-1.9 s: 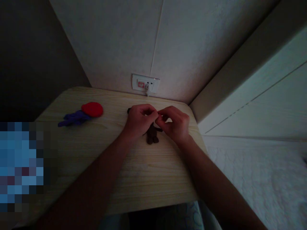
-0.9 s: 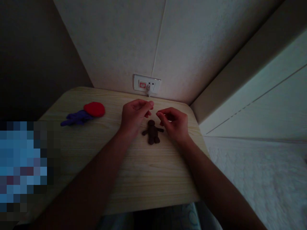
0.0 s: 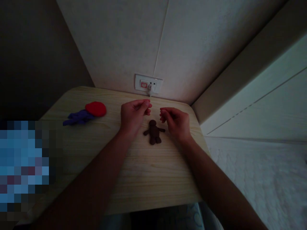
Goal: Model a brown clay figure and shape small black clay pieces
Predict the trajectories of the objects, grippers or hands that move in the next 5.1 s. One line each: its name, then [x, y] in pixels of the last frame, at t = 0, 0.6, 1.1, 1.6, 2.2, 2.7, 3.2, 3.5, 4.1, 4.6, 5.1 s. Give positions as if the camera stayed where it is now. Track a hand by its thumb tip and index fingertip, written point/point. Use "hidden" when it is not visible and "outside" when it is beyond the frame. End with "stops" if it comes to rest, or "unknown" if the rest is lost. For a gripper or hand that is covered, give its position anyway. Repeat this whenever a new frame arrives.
left hand: [151, 101]/[151, 102] [148, 99]/[149, 102] [145, 93]/[145, 107] [148, 98]/[147, 105] [151, 102]/[152, 105] [147, 97]/[149, 102] [149, 103]/[150, 100] [150, 102]/[152, 103] [144, 93]/[146, 110] [147, 101]/[150, 100] [153, 104]/[152, 103]
right hand: [161, 110]/[159, 111] [163, 107]/[162, 113] [171, 104]/[168, 121] [160, 111]/[159, 112] [164, 108]/[162, 118] [159, 112]/[159, 112] [157, 114]/[158, 115] [159, 113]/[159, 114] [160, 110]/[161, 115] [163, 110]/[158, 108] [155, 115]/[162, 118]

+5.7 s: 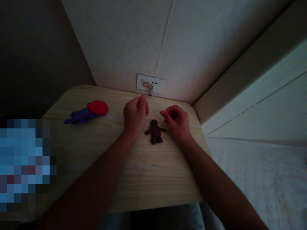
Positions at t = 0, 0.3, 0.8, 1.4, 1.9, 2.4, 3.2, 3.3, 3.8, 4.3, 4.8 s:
left hand: [146, 93]/[148, 110] [153, 101]/[150, 105] [153, 102]/[154, 103] [153, 103]/[154, 102] [148, 100]/[153, 102] [157, 106]/[155, 105] [152, 104]/[153, 100] [153, 105]/[154, 102] [151, 100]/[153, 107] [147, 98]/[148, 110] [154, 104]/[155, 106]
right hand: [161, 110]/[165, 115] [161, 112]/[161, 113] [160, 112]/[161, 114] [164, 108]/[165, 115] [165, 109]/[161, 110] [159, 112]/[164, 114] [162, 111]/[163, 110] [160, 111]/[164, 113] [172, 103]/[167, 116] [167, 106]/[170, 113] [161, 110]/[164, 114]

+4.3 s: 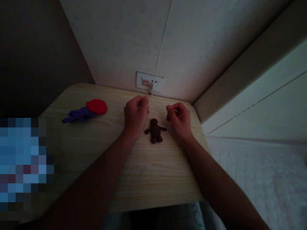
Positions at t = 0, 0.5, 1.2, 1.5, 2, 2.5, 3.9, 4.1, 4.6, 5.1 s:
small black clay piece: hidden hidden hidden hidden [151, 100] [156, 104] hidden hidden hidden hidden
left hand: [147, 96]/[147, 109] [154, 102]/[155, 104] [148, 97]/[149, 111] [152, 99]/[150, 105] [151, 102]/[152, 99] [157, 107]/[156, 103] [155, 101]/[155, 103] [155, 101]/[155, 102] [157, 100]/[154, 107] [155, 103]/[159, 102]
right hand: [167, 105]/[170, 112] [161, 109]/[164, 113] [168, 104]/[168, 117] [165, 107]/[163, 107] [162, 110]/[162, 104] [161, 112]/[162, 105] [161, 109]/[164, 113] [168, 104]/[167, 113] [165, 106]/[168, 112] [166, 105]/[164, 111]

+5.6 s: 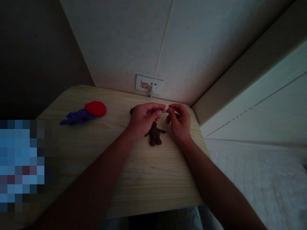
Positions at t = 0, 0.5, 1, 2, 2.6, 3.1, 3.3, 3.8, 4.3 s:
left hand: [163, 111]/[166, 107] [164, 112]/[162, 107] [165, 110]/[161, 107] [160, 102]/[158, 111] [161, 108]/[160, 109] [162, 111]/[162, 110] [163, 112]/[162, 109] [161, 110]/[164, 109] [161, 111]/[162, 112]
right hand: [169, 107]/[169, 108] [165, 109]/[166, 106] [161, 110]/[166, 113] [164, 109]/[163, 113] [163, 110]/[166, 109] [162, 112]/[162, 108] [163, 112]/[161, 108] [162, 112]/[163, 110] [161, 113]/[161, 111]

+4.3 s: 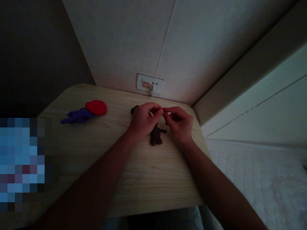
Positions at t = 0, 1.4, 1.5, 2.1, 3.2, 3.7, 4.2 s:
left hand: [162, 111]/[163, 112] [158, 112]/[159, 115] [156, 109]/[157, 112] [157, 103]/[156, 107] [152, 103]/[154, 103] [156, 105]/[156, 108] [158, 103]/[156, 109]
right hand: [163, 112]/[162, 111] [163, 114]/[163, 114] [167, 111]/[166, 114] [173, 107]/[166, 117] [172, 107]/[166, 117] [170, 108]/[166, 117] [163, 111]/[164, 115]

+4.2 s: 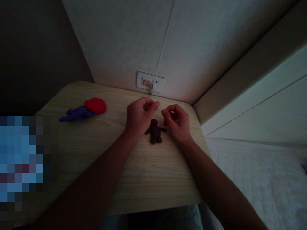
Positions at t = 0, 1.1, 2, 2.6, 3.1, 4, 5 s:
left hand: [158, 102]/[156, 107] [151, 96]/[152, 105] [155, 100]/[152, 103] [155, 100]/[152, 104] [153, 101]/[153, 101] [155, 106]/[154, 104] [155, 103]/[154, 104]
right hand: [163, 109]/[165, 114] [165, 108]/[163, 115] [161, 111]/[161, 114] [164, 108]/[164, 116] [160, 112]/[159, 109] [156, 115]/[160, 116] [167, 106]/[166, 122]

